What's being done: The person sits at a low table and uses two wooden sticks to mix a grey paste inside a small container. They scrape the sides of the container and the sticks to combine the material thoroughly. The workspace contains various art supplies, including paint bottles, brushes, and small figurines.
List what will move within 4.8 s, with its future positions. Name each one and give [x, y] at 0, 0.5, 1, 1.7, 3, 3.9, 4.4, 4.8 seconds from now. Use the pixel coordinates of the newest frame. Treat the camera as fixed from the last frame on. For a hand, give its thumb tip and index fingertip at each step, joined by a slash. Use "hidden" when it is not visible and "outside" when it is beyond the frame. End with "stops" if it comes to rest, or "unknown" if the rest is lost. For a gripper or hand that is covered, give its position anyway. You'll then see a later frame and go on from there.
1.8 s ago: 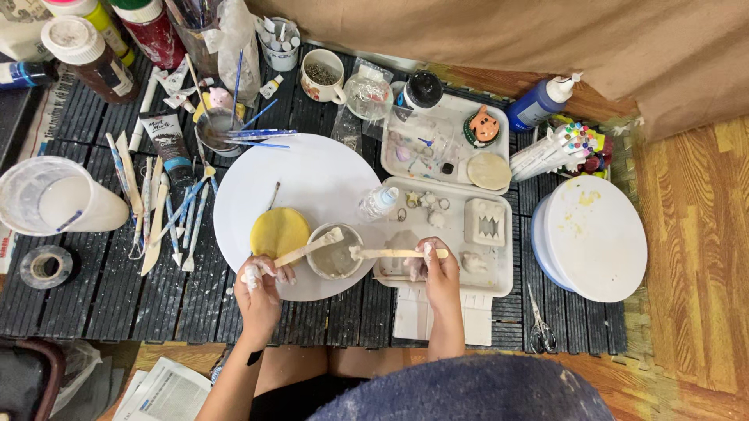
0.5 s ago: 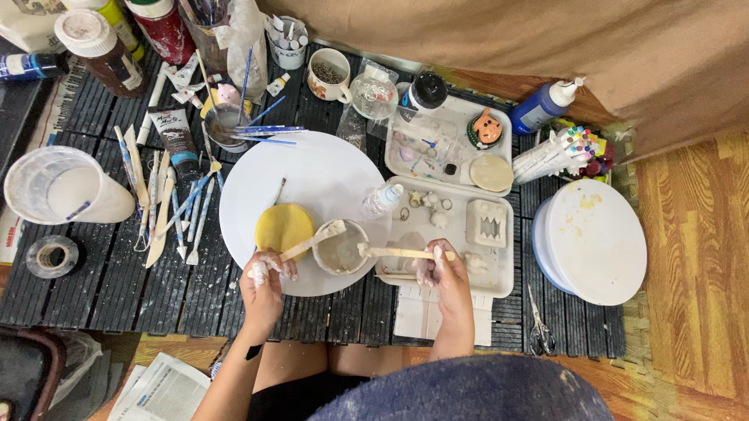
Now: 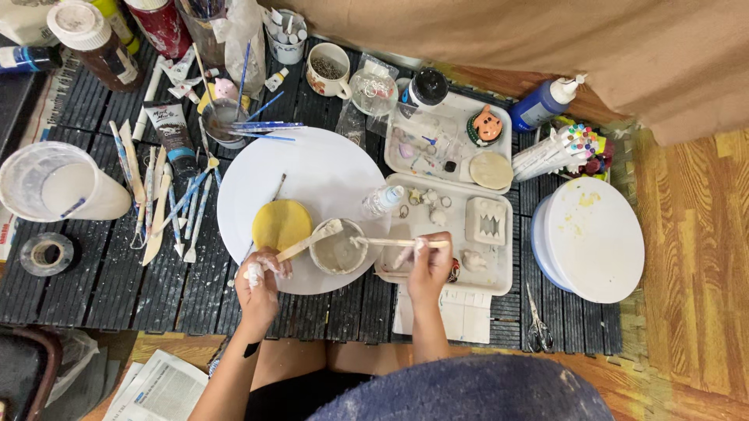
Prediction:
wooden stick with flat tip: [302, 244] [302, 243] [301, 242] [304, 244] [304, 247] [302, 242] [293, 259] [313, 266]
wooden stick: [400, 242] [363, 258] [375, 247] [368, 244] [373, 250] [396, 256] [381, 261] [388, 260]
left hand: [254, 267]/[277, 268] [258, 262]/[279, 268] [260, 264]/[279, 269] [269, 264]/[284, 271] [280, 267]/[289, 273] [255, 265]/[283, 257] [257, 262]/[285, 268] [290, 279]/[301, 281]
right hand: [422, 241]/[421, 243] [374, 265]/[374, 261] [391, 251]/[385, 247] [378, 253]/[377, 246] [388, 252]/[378, 251] [426, 258]/[417, 258] [409, 264]/[398, 265] [413, 269]/[407, 265]

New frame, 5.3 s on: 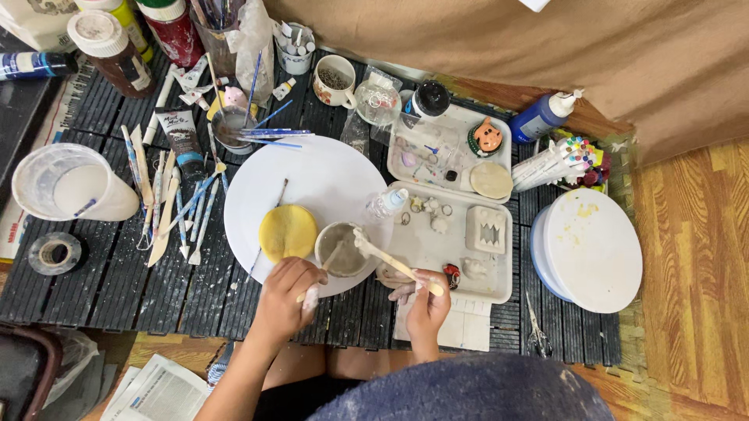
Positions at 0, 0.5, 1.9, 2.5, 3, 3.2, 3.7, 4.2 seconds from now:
wooden stick with flat tip: [324, 267] [332, 275] [316, 268] [303, 268] [301, 262] [301, 259] [302, 249] [279, 210]
wooden stick: [398, 265] [369, 257] [385, 256] [380, 249] [382, 240] [378, 254] [394, 251] [383, 250]
small round container of grey paste: [343, 250] [343, 250] [350, 244] [353, 236] [352, 239] [352, 240] [348, 242] [342, 250]
left hand: [321, 284]/[321, 279] [334, 320]/[329, 294] [303, 296]/[309, 291] [275, 293]/[288, 282] [276, 283]/[288, 274] [270, 281]/[286, 272] [269, 271]/[287, 261] [238, 206]/[263, 212]
right hand: [423, 282]/[419, 275] [395, 282]/[389, 276] [403, 272]/[398, 264] [393, 252]/[384, 249] [402, 251]/[393, 247] [395, 256]/[384, 253] [410, 250]/[399, 248] [396, 249]/[385, 250]

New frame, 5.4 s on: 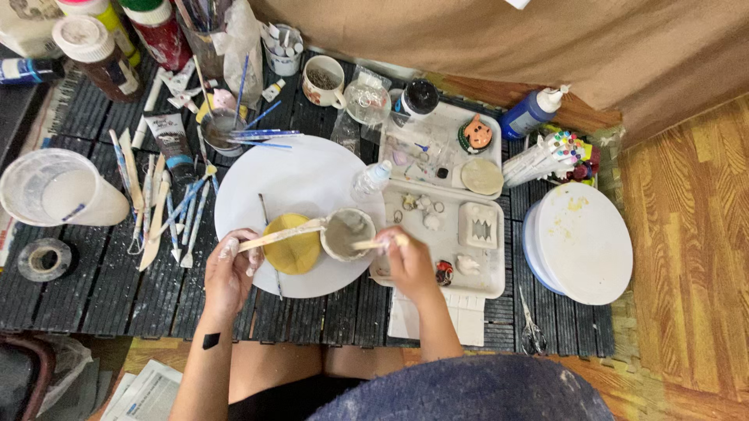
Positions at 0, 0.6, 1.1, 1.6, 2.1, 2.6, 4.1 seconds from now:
wooden stick: [377, 243] [371, 232] [369, 224] [371, 232] [370, 231] [371, 232] [376, 223]
small round container of grey paste: [348, 235] [346, 233] [345, 228] [345, 229] [345, 230] [343, 228] [342, 221]
left hand: [232, 238]/[256, 240] [231, 243]/[254, 242] [232, 245]/[255, 247] [234, 247]/[260, 246] stops
right hand: [382, 235]/[373, 239] [384, 232]/[378, 225] [385, 220]/[375, 218] [381, 227]/[373, 222] [380, 229]/[370, 227] [378, 231]/[368, 228] [386, 218]/[380, 217]

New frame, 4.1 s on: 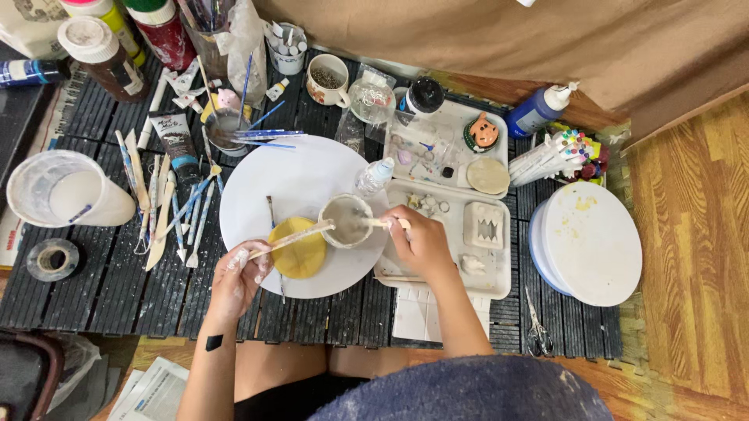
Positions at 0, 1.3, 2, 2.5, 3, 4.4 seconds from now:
wooden stick with flat tip: [290, 239] [289, 240] [295, 239] [297, 235] [297, 235] [300, 251]
wooden stick: [382, 223] [365, 233] [374, 220] [384, 229] [383, 226] [378, 236]
left hand: [241, 251]/[268, 249] [243, 251]/[268, 249] [249, 251]/[273, 249] [276, 261]/[283, 243] [266, 255]/[280, 236] [263, 257]/[284, 248]
right hand: [391, 219]/[386, 217] [374, 231]/[370, 228] [387, 223]/[381, 219] [396, 236]/[392, 229] [389, 227]/[390, 227] [385, 236]/[381, 239]

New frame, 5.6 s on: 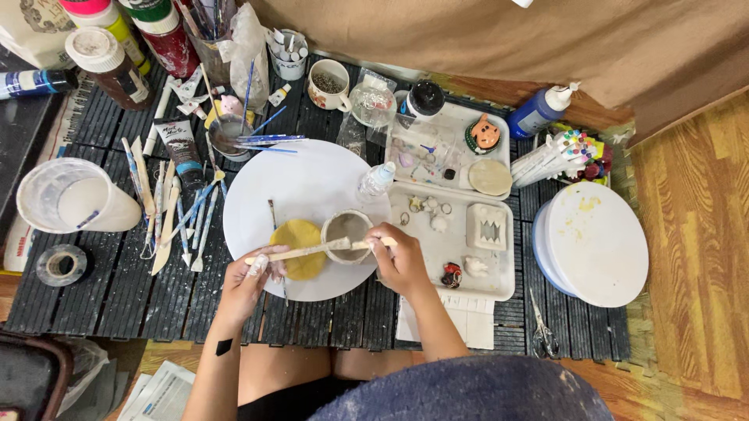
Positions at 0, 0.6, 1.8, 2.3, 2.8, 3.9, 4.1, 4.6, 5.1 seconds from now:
wooden stick: [370, 244] [405, 228] [391, 241] [408, 248] [405, 245] [392, 251] [395, 252] [404, 258] [414, 247]
right hand: [377, 239]/[373, 237] [428, 220]/[423, 219] [434, 241]/[418, 247] [443, 253]/[432, 260] [454, 253]/[433, 253] [424, 246]/[411, 252] [427, 248]/[414, 253] [428, 272]/[419, 273] [445, 247]/[433, 245]

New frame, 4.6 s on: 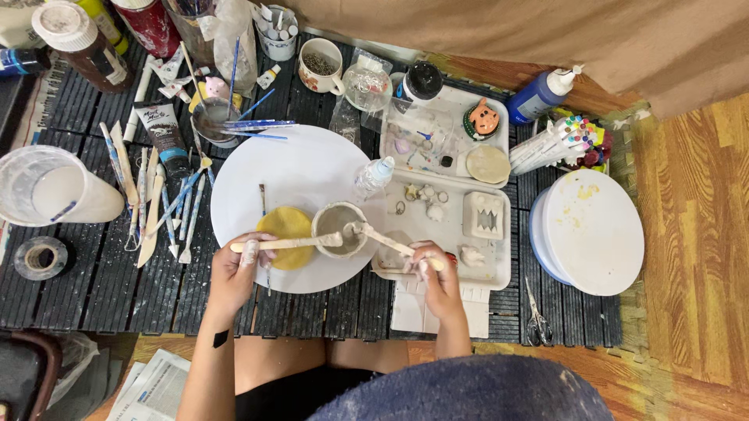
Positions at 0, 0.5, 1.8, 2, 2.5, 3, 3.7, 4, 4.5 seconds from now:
wooden stick: [398, 247] [408, 236] [413, 228] [416, 229] [416, 228] [399, 251] [373, 230] [384, 227] [386, 247]
left hand: [255, 243]/[270, 237] [254, 243]/[270, 236] [259, 243]/[273, 236] [257, 243]/[272, 236] [256, 240]/[271, 234] [257, 242]/[270, 234] [259, 244]/[273, 236] [260, 245]/[274, 237] [277, 253]/[282, 242]
right hand: [422, 261]/[413, 262] [440, 235]/[428, 234] [451, 214]/[437, 221] [455, 216]/[441, 222] [451, 226]/[444, 226] [430, 258]/[421, 254] [392, 224]/[387, 221] [413, 223]/[403, 219] [398, 262]/[404, 263]

